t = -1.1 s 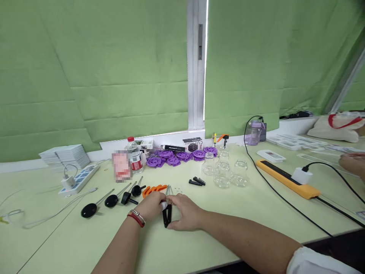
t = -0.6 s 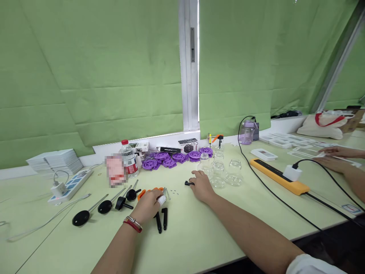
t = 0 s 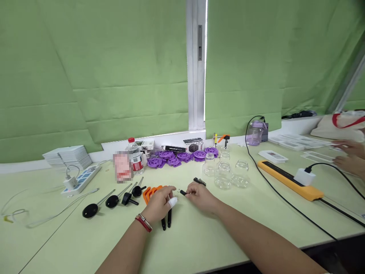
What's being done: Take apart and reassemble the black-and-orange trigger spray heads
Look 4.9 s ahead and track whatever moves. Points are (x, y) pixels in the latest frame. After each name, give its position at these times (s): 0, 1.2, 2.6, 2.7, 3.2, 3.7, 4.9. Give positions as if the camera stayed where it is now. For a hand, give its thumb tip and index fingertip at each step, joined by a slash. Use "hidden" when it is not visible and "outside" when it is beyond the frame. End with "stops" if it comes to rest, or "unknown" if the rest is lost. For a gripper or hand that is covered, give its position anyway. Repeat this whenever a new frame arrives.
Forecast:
black plastic nozzle tube: (184, 193) (180, 211) (181, 210) (181, 210) hidden hidden hidden
left hand: (176, 198)/(178, 193) (182, 207)/(181, 208) (184, 204)/(183, 207) (185, 202)/(185, 205) (203, 191)/(207, 191) (207, 190)/(209, 192) (208, 190)/(209, 193)
right hand: (188, 195)/(188, 196) (206, 184)/(202, 178) (209, 195)/(206, 188) (211, 198)/(208, 190) (214, 199)/(211, 186) (217, 196)/(212, 191) (218, 192)/(218, 194)

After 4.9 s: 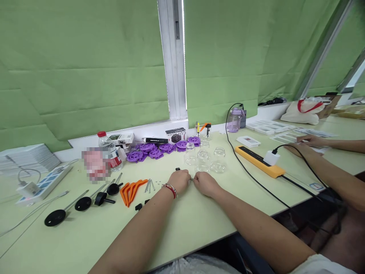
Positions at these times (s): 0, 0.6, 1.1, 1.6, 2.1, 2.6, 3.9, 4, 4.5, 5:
black plastic nozzle tube: hidden hidden hidden hidden hidden hidden hidden hidden (160, 177) (161, 192)
small metal spring: (191, 179) (190, 179) (185, 184) (177, 186) (172, 188) (173, 191) (174, 194) (173, 193) (169, 190) (170, 190)
small metal spring: hidden hidden (189, 182) (180, 188) (175, 190) (176, 190) (176, 182) hidden hidden hidden
left hand: (187, 180)/(188, 183) (188, 180)/(189, 182) (178, 182)/(181, 182) (170, 187)/(174, 189) (166, 189)/(171, 190) (166, 191)/(171, 192) (166, 193)/(172, 194) (166, 193)/(172, 194) (162, 184)/(165, 170) (165, 197)/(167, 190)
right hand: (196, 180)/(196, 183) (196, 181)/(195, 182) (194, 186)/(194, 185) (182, 190)/(183, 190) (178, 196)/(173, 187) (179, 194)/(178, 192) (178, 186)/(178, 186) (175, 191)/(174, 189) (175, 194)/(167, 191) (173, 194)/(169, 191)

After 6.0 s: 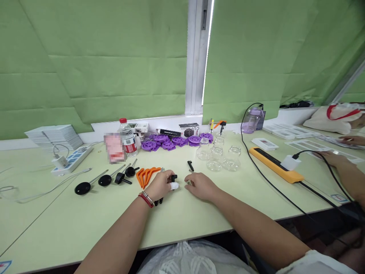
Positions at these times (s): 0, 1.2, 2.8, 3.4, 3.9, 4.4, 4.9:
black plastic nozzle tube: (173, 179) (175, 181) (171, 187) (165, 190) (162, 195) stops
black plastic nozzle tube: (190, 166) (190, 166) (190, 166) (190, 166) (188, 164) (190, 163) (176, 187)
left hand: (179, 185)/(175, 182) (179, 187)/(179, 186) (174, 185)/(177, 185) (162, 168)/(164, 169) (163, 172)/(166, 171) (163, 172)/(166, 172) (176, 179)/(179, 177)
right hand: (187, 186)/(186, 184) (180, 175)/(176, 176) (175, 198)/(169, 178) (162, 198)/(167, 187) (185, 167)/(185, 166) (193, 166)/(191, 162) (176, 186)/(177, 184)

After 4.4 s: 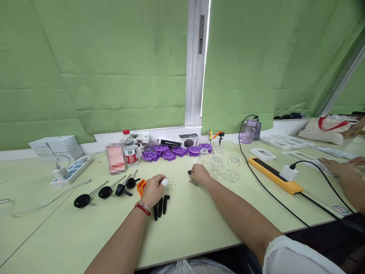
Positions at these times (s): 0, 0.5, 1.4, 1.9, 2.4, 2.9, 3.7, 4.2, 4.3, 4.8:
black plastic nozzle tube: (190, 174) (178, 199) (179, 202) (179, 199) (181, 198) (179, 193) stops
small metal spring: (193, 183) (191, 183) (186, 184) (185, 190) (186, 189) hidden hidden hidden hidden hidden
left hand: (165, 183)/(167, 183) (178, 190)/(181, 189) (180, 198)/(184, 191) (178, 198)/(184, 191) (181, 195)/(185, 190) (179, 193)/(179, 186) (178, 192)/(179, 189) (184, 196)/(183, 184) stops
right hand: (194, 177)/(192, 173) (177, 198)/(179, 196) (187, 187)/(183, 187) (188, 192)/(184, 189) (188, 189)/(184, 186) (190, 189)/(189, 189) (183, 194)/(181, 197) (182, 185)/(178, 187) (182, 186)/(178, 189) (182, 188)/(178, 192)

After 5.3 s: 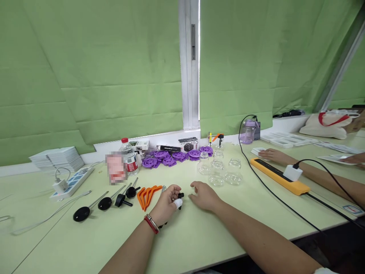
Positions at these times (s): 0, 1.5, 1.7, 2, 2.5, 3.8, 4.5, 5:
black plastic nozzle tube: (180, 200) (181, 206) (185, 206) (182, 203) (181, 207) hidden hidden hidden
left hand: (183, 201)/(182, 193) (183, 204)/(183, 201) (181, 203)/(181, 201) (179, 201)/(181, 195) (162, 197)/(165, 192) (200, 213)/(198, 195) (198, 188)/(197, 176) (200, 188)/(198, 176)
right hand: (191, 194)/(190, 188) (184, 203)/(176, 200) (185, 210)/(175, 202) (184, 211)/(173, 199) (179, 212)/(177, 198) (199, 177)/(195, 184) stops

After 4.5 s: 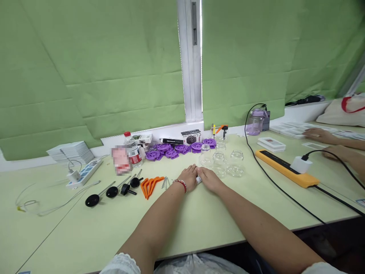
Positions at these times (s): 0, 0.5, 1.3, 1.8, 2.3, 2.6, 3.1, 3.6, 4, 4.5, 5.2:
black spray head with metal tube: (135, 182) (135, 182) (135, 182) hidden hidden hidden (138, 177) (137, 177) (143, 168) (141, 168) (162, 177)
orange trigger lever: (156, 181) (156, 181) (156, 181) (156, 181) (156, 181) (156, 181) (156, 181) (156, 181) (156, 181) (155, 180) (194, 174)
left hand: (199, 179)/(199, 168) (200, 179)/(199, 168) (178, 174)/(180, 165) (148, 174)/(150, 170) (149, 174)/(151, 172) (153, 176)/(155, 174) (139, 178)/(137, 179) (136, 175)/(137, 178) (141, 168)/(142, 163) (142, 167)/(142, 167) (167, 181)/(169, 173)
right hand: (198, 168)/(195, 173) (198, 168)/(196, 173) (200, 167)/(198, 172) (200, 176)/(197, 173) (199, 177)/(197, 174) (199, 178)/(197, 174) (199, 179)/(197, 175) (198, 177)/(197, 172) (166, 177)/(165, 175) (159, 179)/(159, 178) (184, 165)/(189, 168)

